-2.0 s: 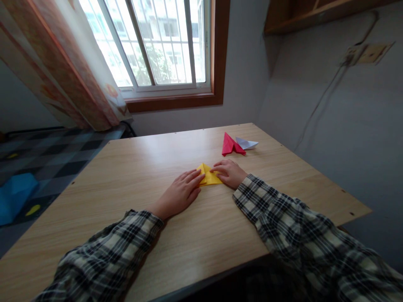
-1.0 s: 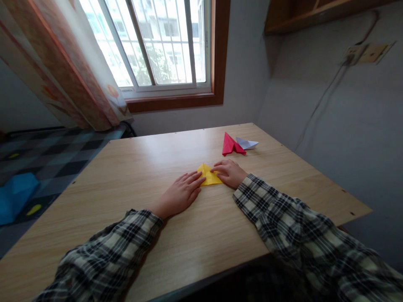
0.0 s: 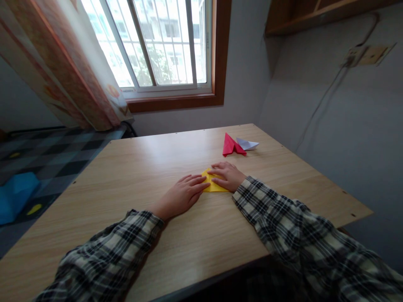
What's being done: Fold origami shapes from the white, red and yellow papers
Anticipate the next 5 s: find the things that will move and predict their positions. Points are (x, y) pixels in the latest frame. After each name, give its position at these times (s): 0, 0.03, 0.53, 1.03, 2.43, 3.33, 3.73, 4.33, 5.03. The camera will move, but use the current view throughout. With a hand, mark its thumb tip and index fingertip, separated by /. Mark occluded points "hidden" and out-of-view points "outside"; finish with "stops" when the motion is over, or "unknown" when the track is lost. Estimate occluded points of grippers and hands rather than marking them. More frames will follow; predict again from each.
yellow origami paper: (210, 182) (210, 182) (211, 183) (209, 182) (218, 173) (211, 180) (208, 177) (204, 175) (204, 175)
left hand: (202, 192)/(211, 186) (202, 192)/(211, 186) (202, 192)/(211, 186) (203, 192)/(207, 190) (198, 186)/(196, 191) (205, 196)/(212, 189) (206, 195)/(211, 189) stops
right hand: (211, 180)/(207, 173) (211, 180)/(207, 173) (210, 181)/(207, 170) (211, 179)/(208, 170) (221, 171)/(218, 163) (214, 179)/(210, 171) (214, 177)/(211, 174) (216, 179)/(208, 183) (217, 180)/(210, 186)

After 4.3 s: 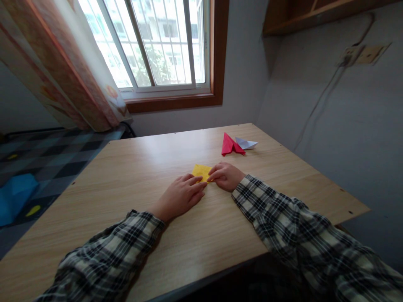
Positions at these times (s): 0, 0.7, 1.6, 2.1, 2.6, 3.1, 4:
left hand: (204, 192)/(209, 187) (204, 192)/(208, 187) (199, 189)/(202, 178) (199, 187)/(202, 179) (198, 186)/(202, 182) (196, 185)/(203, 179) (192, 182)/(200, 174)
right hand: (215, 178)/(207, 183) (216, 179)/(209, 185) (211, 186)/(205, 177) (210, 183)/(205, 177) (210, 185)/(205, 177) (210, 178)/(208, 179) (210, 179)/(202, 170)

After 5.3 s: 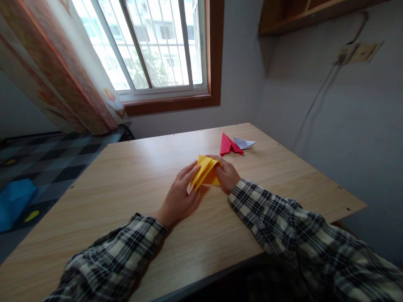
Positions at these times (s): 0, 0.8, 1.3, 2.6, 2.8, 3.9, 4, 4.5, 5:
yellow origami paper: (205, 172) (207, 173) (206, 173) (205, 181) (203, 181) (200, 171) (199, 169) (199, 164) (198, 161)
left hand: (201, 185)/(204, 166) (209, 195)/(210, 173) (192, 175)/(189, 161) (190, 172)/(191, 187) (194, 174)/(194, 186) (195, 174)/(196, 181) (194, 172)/(196, 179) (192, 173)/(190, 185) (191, 172)/(188, 185)
right hand: (213, 163)/(205, 157) (215, 153)/(200, 162) (209, 163)/(203, 164) (205, 166)/(200, 169) (204, 167)/(200, 171) (202, 174)/(201, 173) (202, 173)/(201, 174) (205, 168)/(203, 170) (206, 167)/(204, 169)

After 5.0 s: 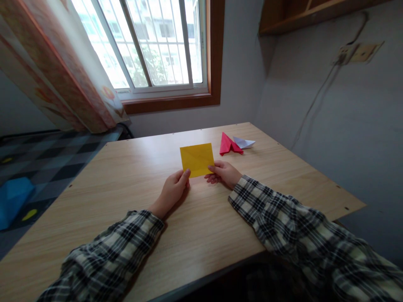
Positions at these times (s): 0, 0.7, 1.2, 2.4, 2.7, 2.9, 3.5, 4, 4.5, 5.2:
yellow origami paper: (198, 160) (196, 159) (193, 164) (196, 171) (194, 170) (194, 171) (198, 175) (199, 175) (196, 173) (194, 174)
left hand: (190, 171)/(188, 184) (194, 173)/(189, 188) (194, 175)/(190, 186) (193, 174)/(197, 178) (195, 176)/(198, 179) (195, 176)/(198, 178) (196, 178)/(199, 181) (194, 173)/(196, 174) (190, 171)/(193, 169) (190, 169)/(194, 166)
right hand: (206, 166)/(204, 168) (206, 167)/(203, 169) (202, 179)/(200, 176) (203, 166)/(203, 176) (203, 166)/(203, 175) (203, 166)/(203, 174) (206, 167)/(205, 170) (207, 165)/(206, 168) (207, 163)/(205, 168) (206, 166)/(200, 170)

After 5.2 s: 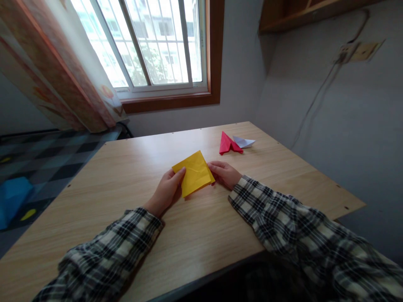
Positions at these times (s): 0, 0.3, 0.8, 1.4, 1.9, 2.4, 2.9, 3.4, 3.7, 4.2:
yellow origami paper: (194, 174) (194, 175) (194, 173) (204, 179) stops
left hand: (189, 168)/(193, 165) (189, 169)/(193, 165) (189, 171)/(187, 165) (201, 189)/(206, 180) (202, 190)/(206, 182) (202, 190)/(205, 181) (202, 190)/(204, 180) (201, 190)/(203, 173) (203, 190)/(207, 178) (203, 190)/(207, 181)
right hand: (205, 166)/(200, 169) (204, 171)/(200, 162) (211, 174)/(202, 174) (214, 174)/(207, 176) (216, 170)/(209, 167) (212, 170)/(208, 164) (211, 173)/(208, 173) (210, 174)/(207, 175) stops

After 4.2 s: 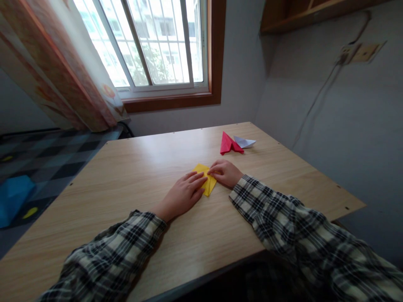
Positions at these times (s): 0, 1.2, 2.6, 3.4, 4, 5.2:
yellow origami paper: (205, 180) (206, 179) (197, 174) (204, 180) (203, 174) (202, 178)
left hand: (204, 189)/(208, 180) (204, 189)/(209, 181) (197, 183)/(198, 176) (201, 188)/(208, 182) (196, 181)/(196, 171) (192, 182)/(197, 182)
right hand: (212, 173)/(207, 175) (211, 169)/(211, 173) (205, 187)/(204, 190) (209, 178)/(204, 179) (210, 177)/(205, 173) (209, 182)/(203, 181)

